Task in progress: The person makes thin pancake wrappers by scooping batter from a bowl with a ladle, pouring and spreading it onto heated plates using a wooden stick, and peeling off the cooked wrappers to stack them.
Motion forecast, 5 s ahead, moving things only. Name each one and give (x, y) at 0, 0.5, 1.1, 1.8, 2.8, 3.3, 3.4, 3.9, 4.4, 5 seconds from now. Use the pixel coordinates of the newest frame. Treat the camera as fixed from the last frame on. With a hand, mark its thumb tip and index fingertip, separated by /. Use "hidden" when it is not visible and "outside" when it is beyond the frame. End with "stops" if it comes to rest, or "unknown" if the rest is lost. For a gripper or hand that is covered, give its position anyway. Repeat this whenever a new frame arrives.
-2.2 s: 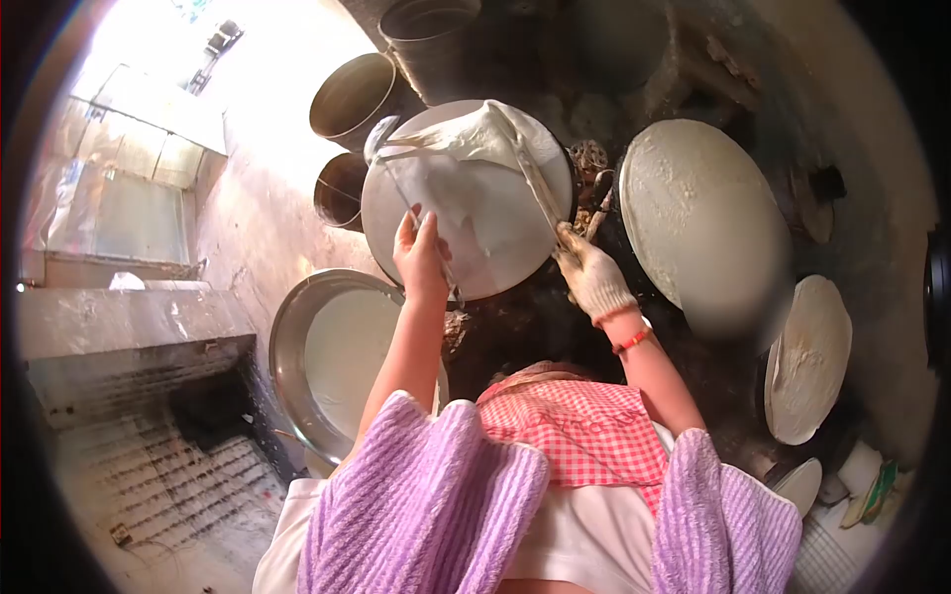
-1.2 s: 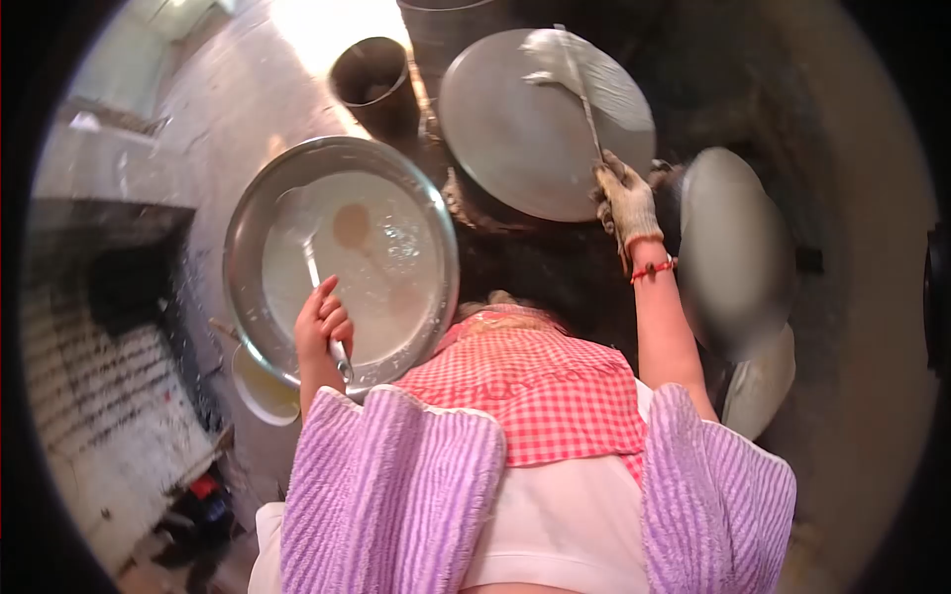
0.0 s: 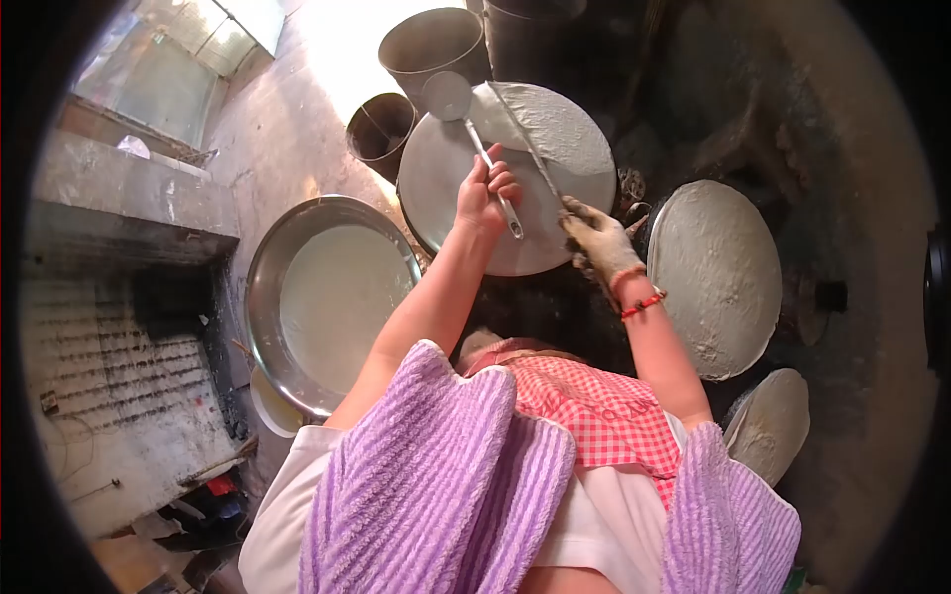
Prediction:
metal ladle: (475, 141) (431, 145) (286, 216) (239, 338) (346, 239) (439, 312) (460, 297) (268, 380) (266, 376) (326, 356)
flat wooden spreading stick: (544, 175) (533, 166) (556, 187) (501, 172) (533, 166) (566, 292) (576, 298) (421, 296) (558, 282) (586, 248)
left hand: (474, 155)/(498, 145) (427, 170)/(445, 156) (290, 264)/(314, 243) (256, 372)/(262, 352) (351, 305)/(338, 274) (417, 380)/(418, 342) (434, 352)/(438, 318) (279, 397)/(287, 383) (284, 396)/(290, 380) (339, 379)/(350, 359)
right hand: (566, 218)/(566, 202) (563, 215)/(563, 204) (567, 213)/(562, 201) (584, 207)/(565, 185) (589, 214)/(579, 191) (579, 366)/(589, 339) (558, 371)/(575, 351) (424, 323)/(420, 318) (569, 313)/(565, 320) (586, 272)/(578, 293)

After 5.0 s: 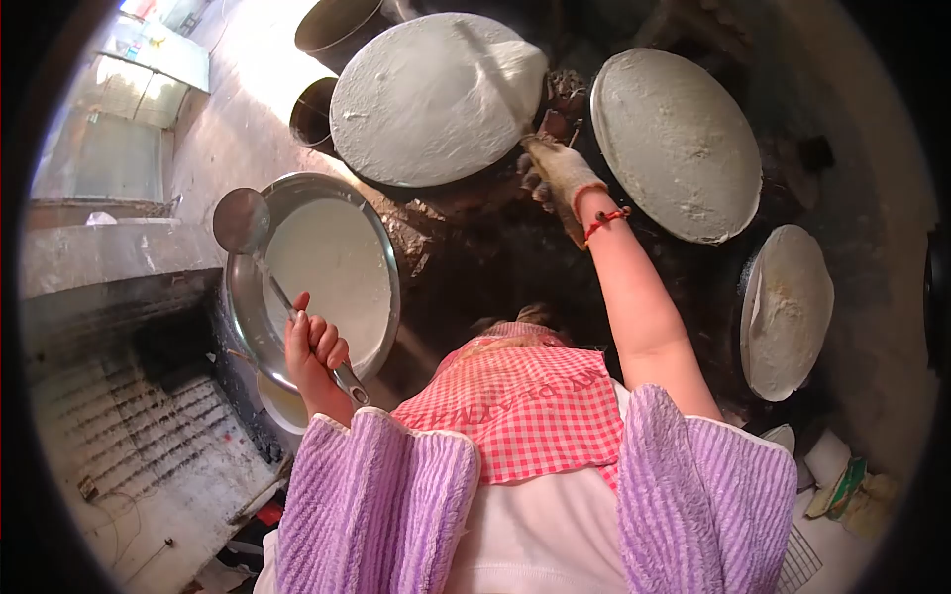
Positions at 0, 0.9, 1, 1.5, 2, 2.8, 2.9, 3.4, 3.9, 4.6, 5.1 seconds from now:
metal ladle: (279, 293) (367, 145) (367, 153) (393, 187) (208, 258) (237, 356) (243, 350) (260, 267) (344, 268) (536, 199) (733, 287)
flat wooden spreading stick: (517, 116) (480, 124) (483, 141) (472, 162) (363, 178) (493, 192) (496, 224) (633, 189) (633, 149) (713, 396) (768, 271)
left hand: (296, 314)/(305, 291) (366, 182)/(385, 171) (361, 185)/(384, 173) (385, 168)/(399, 160) (204, 281)/(223, 256) (234, 370)/(245, 354) (238, 368)/(253, 351) (238, 308)/(272, 281) (315, 308)/(354, 284) (453, 233)/(501, 216) (714, 295)/(720, 294)
right hand: (524, 139)/(525, 165) (503, 165)/(501, 155) (525, 185)/(521, 175) (503, 195)/(498, 185) (399, 216)/(406, 196) (493, 265)/(510, 243) (494, 283)/(511, 258) (633, 264)/(646, 241) (640, 189)/(637, 211) (679, 412)/(685, 410) (742, 332)/(773, 311)

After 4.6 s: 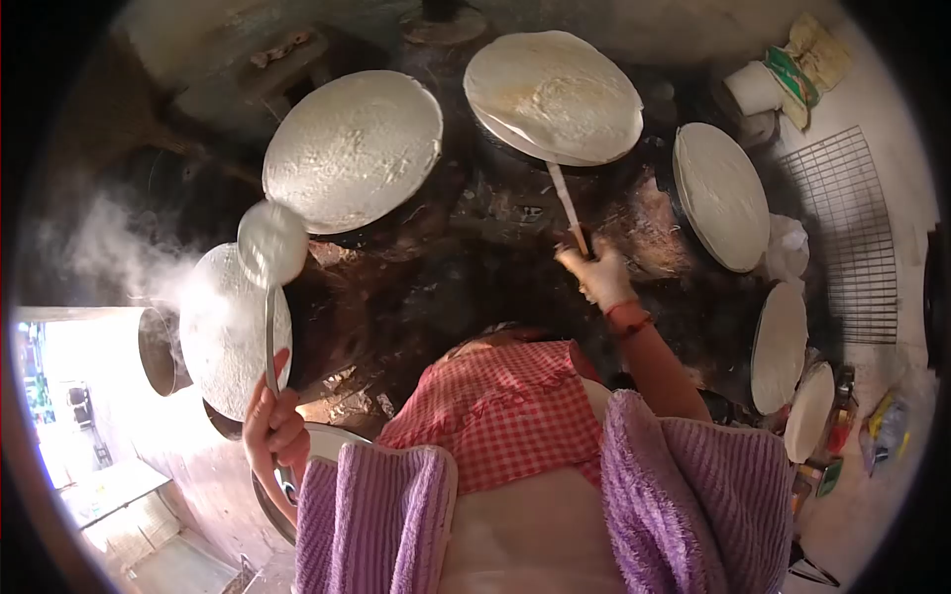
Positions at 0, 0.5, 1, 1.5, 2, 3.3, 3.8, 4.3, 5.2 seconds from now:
metal ladle: (270, 327) (387, 185) (407, 231) (429, 277) (453, 291) (402, 53) (432, 17) (298, 55) (157, 193)
flat wooden spreading stick: (568, 208) (480, 102) (585, 13) (841, 151) hidden hidden (504, 63) (471, 21) (460, 24)
round pancake wrapper with golden center: (554, 97) (559, 94) (568, 65) (725, 121) (858, 296) (838, 355) stops
left hand: (260, 395)/(275, 354) (359, 222)/(394, 198) (395, 284)/(417, 252) (397, 323)/(434, 301) (409, 319)/(448, 313) (368, 67)/(426, 61) (429, 18)/(434, 24) (315, 93)/(305, 81) (177, 210)/(179, 201)
right hand: (563, 253)/(572, 242) (533, 150)/(528, 108) (588, 43)/(589, 18) (810, 93)/(815, 94) unknown

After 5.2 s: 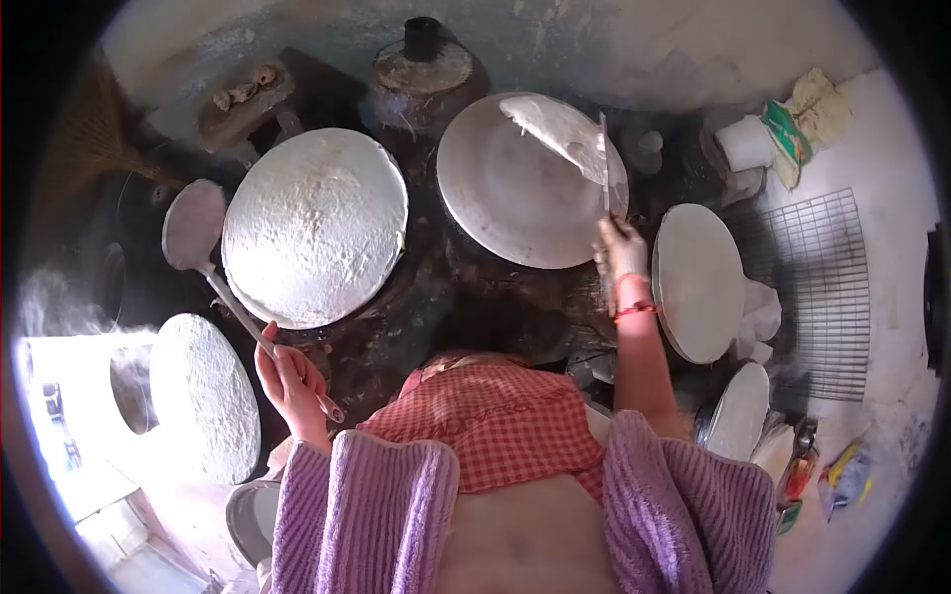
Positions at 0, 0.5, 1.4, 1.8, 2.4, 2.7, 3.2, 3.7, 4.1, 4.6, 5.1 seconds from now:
metal ladle: (235, 304) (272, 318) (275, 352) (267, 357) (265, 271) (347, 222) (453, 246) (494, 283) (241, 369) (273, 368) (354, 350)
flat wooden spreading stick: (605, 193) (574, 176) (557, 188) (556, 165) (565, 168) (535, 173) (555, 216) (612, 287) (492, 273) (614, 252) (631, 231)
left hand: (277, 344)/(271, 322) (323, 354)/(310, 332) (335, 376)/(317, 353) (329, 379)/(312, 357) (314, 308)/(308, 286) (372, 285)/(349, 261) (453, 314)/(440, 272) (474, 353)/(469, 308) (272, 412)/(275, 384) (300, 405)/(307, 374) (384, 395)/(385, 363)
right hand: (597, 212)/(602, 207) (575, 191)/(573, 185) (574, 225)/(569, 214) (572, 189)/(564, 183) (623, 198)/(612, 187) (592, 202)/(579, 192) (594, 238)/(588, 240) (576, 313)/(576, 309) (496, 300)/(483, 304) (619, 279)/(612, 291) (633, 250)/(620, 267)

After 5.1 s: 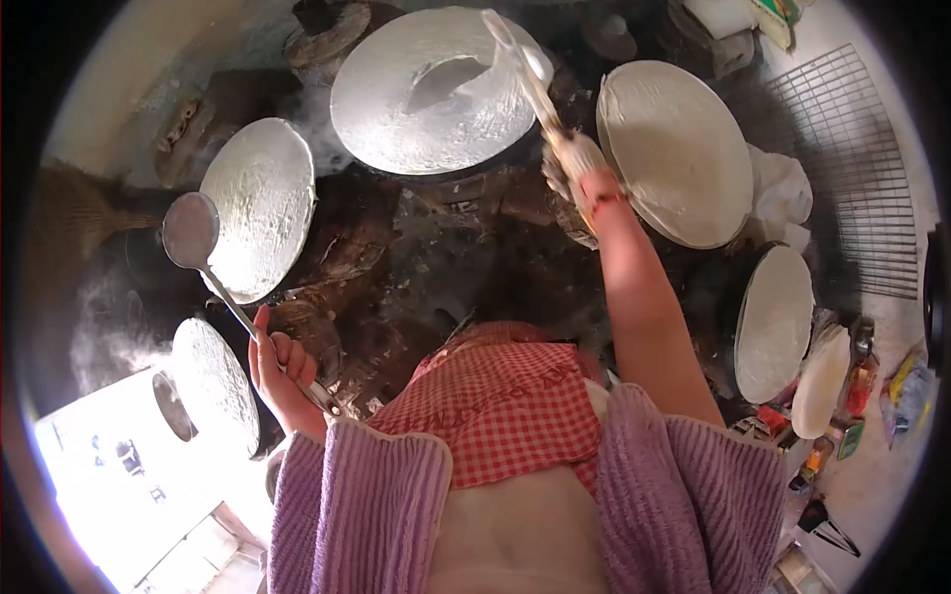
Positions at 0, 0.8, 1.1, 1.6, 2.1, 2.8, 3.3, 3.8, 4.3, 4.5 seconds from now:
metal ladle: (227, 301) (210, 333) (218, 314) (336, 208) (359, 216) (313, 282) (671, 284) (769, 349) (750, 315) (739, 300)
flat wooden spreading stick: (539, 104) (516, 142) (466, 132) (471, 160) (446, 183) (599, 274) (779, 434) (772, 420) (777, 408) (781, 399)
left hand: (255, 333)/(264, 308) (241, 360)/(239, 340) (249, 349)/(251, 324) (343, 223)/(360, 208) (356, 199)/(360, 198) (288, 319)/(320, 303) (614, 335)/(646, 309) (756, 368)/(755, 368) (737, 324)/(738, 331) (722, 310)/(725, 316)
right hand: (550, 124)/(545, 148) (508, 177)/(519, 162) (493, 179)/(503, 159) (528, 209)/(526, 195) (481, 211)/(475, 206) (582, 374)/(611, 337) (739, 437)/(739, 435) (738, 446)/(752, 439) (750, 429)/(760, 421) (755, 416)/(767, 408)

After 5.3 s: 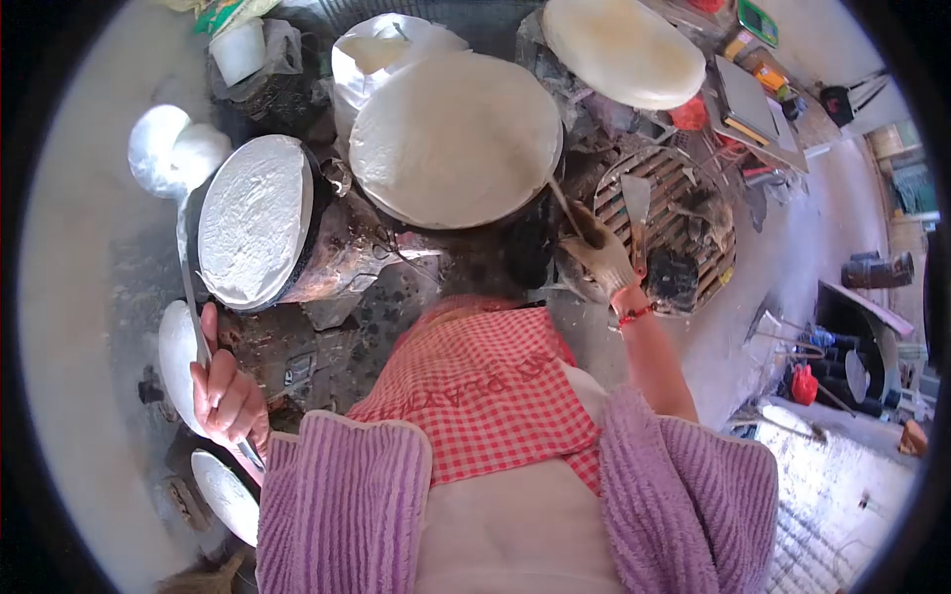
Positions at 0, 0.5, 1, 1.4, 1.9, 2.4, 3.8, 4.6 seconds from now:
metal ladle: (189, 282) (244, 398) (208, 445) (194, 464) (185, 479) (170, 461) (158, 484) (196, 499)
flat wooden spreading stick: (556, 190) (549, 69) (430, 253) (238, 237) (227, 247) (158, 318) (187, 196) (131, 236)
round white pancake wrapper: (256, 221) (256, 221) (256, 221) (256, 221) (256, 221) (212, 289) (251, 268) (210, 266)
round smooth pale pancake wrapper: (455, 140) (455, 140) (455, 140) (354, 228) (236, 304) stops
left hand: (192, 360)/(215, 305) (239, 433)/(249, 394) unknown
right hand: (570, 228)/(578, 198) (563, 130)/(566, 123) (457, 308)/(463, 287) (270, 297)/(279, 288) (252, 293)/(265, 278) (184, 343)/(186, 339) (198, 219)/(192, 203) (146, 262)/(150, 239)

